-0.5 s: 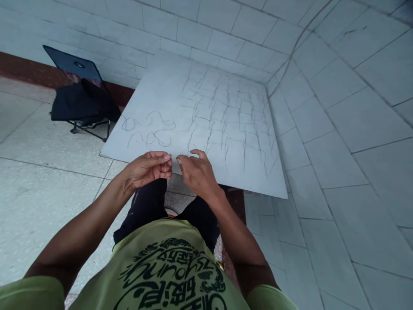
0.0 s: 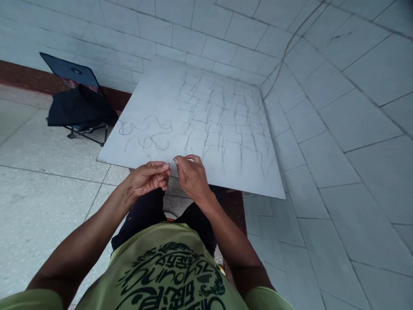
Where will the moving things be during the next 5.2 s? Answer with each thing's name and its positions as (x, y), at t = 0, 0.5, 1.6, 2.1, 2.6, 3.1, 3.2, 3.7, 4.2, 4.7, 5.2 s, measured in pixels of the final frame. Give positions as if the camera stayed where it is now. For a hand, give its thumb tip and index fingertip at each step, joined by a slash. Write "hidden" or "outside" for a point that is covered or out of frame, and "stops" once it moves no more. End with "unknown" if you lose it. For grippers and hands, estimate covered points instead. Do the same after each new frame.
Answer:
thin dark thread: (172, 162) (172, 160) (171, 161) (164, 161) (165, 165) (163, 164) (163, 165) (163, 166) (165, 164) stops
left hand: (169, 167)/(169, 174) (170, 167)/(170, 175) (159, 164)/(168, 156) (151, 161)/(158, 156) (156, 166)/(162, 160) (150, 167)/(159, 160) (150, 167)/(159, 162) (149, 166)/(158, 160) (151, 164)/(159, 159) (156, 168)/(166, 161) (157, 167)/(166, 165)
right hand: (177, 163)/(170, 165) (178, 161)/(171, 159) (179, 170)/(169, 171) (173, 175)/(172, 168) (170, 172)/(174, 176) (179, 180)/(168, 166) (180, 181)/(168, 167) (182, 182)/(168, 170) (175, 180)/(173, 169) (170, 173)/(166, 162) (173, 177)/(164, 164)

